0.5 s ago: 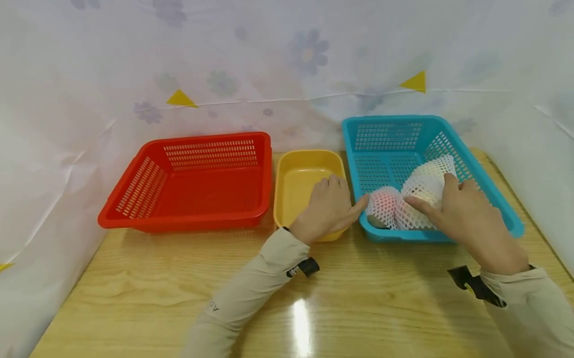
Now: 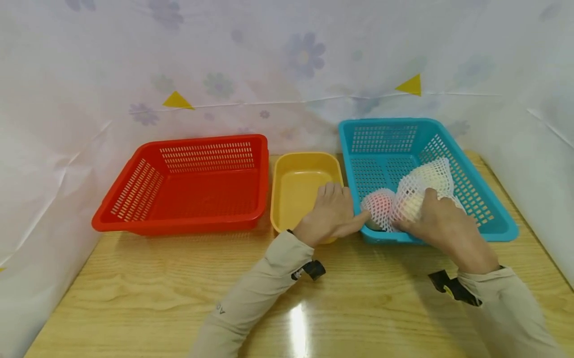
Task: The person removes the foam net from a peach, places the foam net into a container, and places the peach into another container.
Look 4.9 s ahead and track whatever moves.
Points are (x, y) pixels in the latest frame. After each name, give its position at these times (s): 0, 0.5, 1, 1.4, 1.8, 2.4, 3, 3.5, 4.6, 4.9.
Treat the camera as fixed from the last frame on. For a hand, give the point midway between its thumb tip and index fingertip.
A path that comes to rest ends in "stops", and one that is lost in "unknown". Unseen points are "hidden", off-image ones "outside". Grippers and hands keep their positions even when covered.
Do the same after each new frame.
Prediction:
pale yellow peach: (413, 208) (412, 206) (414, 205) (415, 202) (412, 199) (393, 199) (365, 217) (335, 248) (321, 280) (319, 274)
white foam net: (411, 203) (410, 201) (410, 200) (411, 197) (408, 194) (388, 193) (360, 213) (329, 245) (315, 280) (321, 276)
left hand: (358, 208) (359, 206) (359, 208) (357, 207) (353, 204) (329, 186) (308, 198) (293, 224) (295, 271) (295, 271)
right hand: (416, 210) (413, 207) (413, 205) (413, 200) (409, 195) (389, 196) (359, 216) (334, 248) (321, 281) (336, 273)

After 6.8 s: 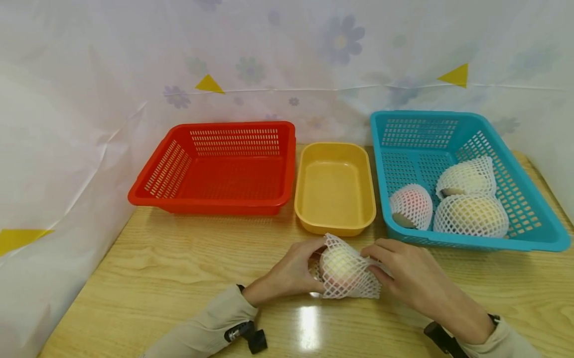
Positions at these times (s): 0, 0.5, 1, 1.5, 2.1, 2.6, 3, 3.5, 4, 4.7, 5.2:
pale yellow peach: (340, 267) (338, 267) (332, 262) (323, 255) (307, 243) (296, 225) (283, 202) (262, 179) (252, 181) (254, 192) (252, 191)
white foam net: (347, 268) (348, 269) (349, 265) (351, 260) (355, 257) (359, 247) (353, 218) (337, 185) (324, 185) (319, 202) (320, 201)
left hand: (337, 268) (335, 267) (330, 258) (326, 255) (310, 244) (298, 226) (285, 202) (264, 177) (254, 179) (255, 189) (258, 185)
right hand: (369, 265) (371, 263) (373, 260) (375, 256) (378, 250) (374, 232) (376, 203) (358, 175) (338, 185) (325, 205) (332, 201)

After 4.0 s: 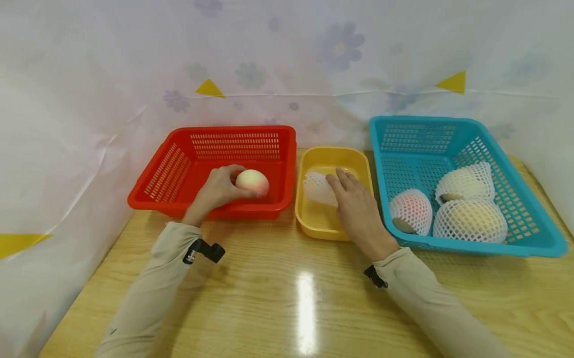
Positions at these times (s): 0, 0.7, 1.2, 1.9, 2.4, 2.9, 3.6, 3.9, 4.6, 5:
pale yellow peach: (252, 185) (254, 196) stops
white foam net: (325, 190) (319, 206) (320, 205) (328, 211) stops
left hand: (255, 183) (255, 192) (258, 189) (260, 191) (263, 188) (262, 180) (317, 173) (343, 187) (395, 214) (392, 220)
right hand: (338, 189) (324, 209) (332, 205) (335, 215) (332, 209) (346, 200) (409, 191) (422, 204) (410, 209) (415, 212)

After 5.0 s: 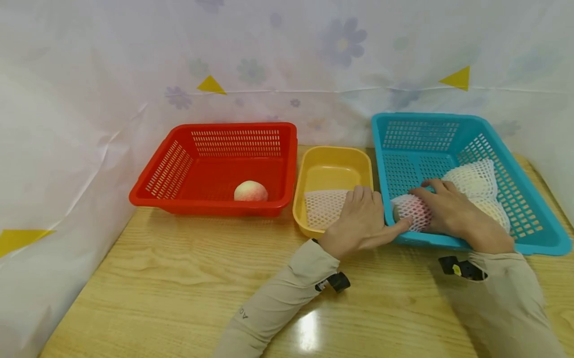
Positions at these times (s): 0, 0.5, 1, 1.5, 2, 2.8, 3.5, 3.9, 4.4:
pink peach: (413, 212) (412, 211) (413, 207) (424, 192) (425, 190) (395, 201) (344, 253) (334, 275) (334, 273)
white foam net: (412, 212) (410, 211) (409, 207) (417, 193) (414, 191) (387, 201) (339, 252) (330, 274) (332, 273)
left hand: (393, 218) (392, 220) (393, 218) (385, 206) (378, 190) (370, 198) (329, 255) (334, 276) (336, 273)
right hand: (416, 210) (416, 210) (413, 208) (424, 192) (424, 191) (396, 201) (350, 254) (339, 275) (345, 267)

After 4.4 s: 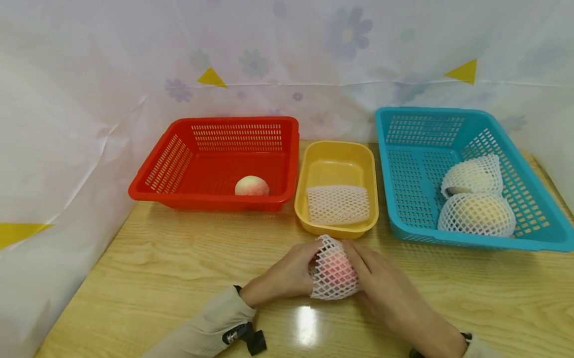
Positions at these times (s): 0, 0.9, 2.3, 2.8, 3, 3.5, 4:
pink peach: (337, 268) (336, 265) (329, 260) (317, 258) (315, 258) (295, 256) (293, 258)
white foam net: (335, 268) (335, 266) (342, 264) (347, 264) (351, 265) (361, 259) (348, 272)
left hand: (339, 269) (336, 266) (329, 262) (322, 260) (318, 260) (299, 259) (296, 258)
right hand: (348, 263) (355, 260) (371, 263) (378, 262) (381, 262) (399, 263) (363, 269)

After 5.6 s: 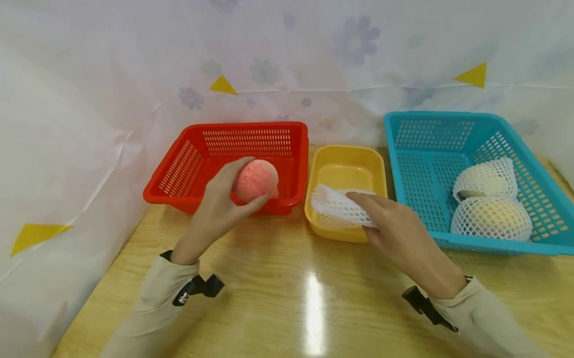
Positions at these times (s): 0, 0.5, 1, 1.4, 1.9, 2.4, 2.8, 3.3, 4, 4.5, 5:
pink peach: (257, 182) (225, 175) (230, 183) (231, 185) (232, 188) (232, 188) (232, 188) (233, 188) (241, 189) stops
white foam net: (343, 206) (334, 197) (331, 199) (333, 198) (340, 203) stops
left hand: (265, 180) (230, 171) (234, 179) (234, 179) (234, 184) (234, 184) (235, 181) (233, 176) (237, 178) stops
right hand: (361, 210) (352, 199) (346, 196) (332, 193) (338, 215) stops

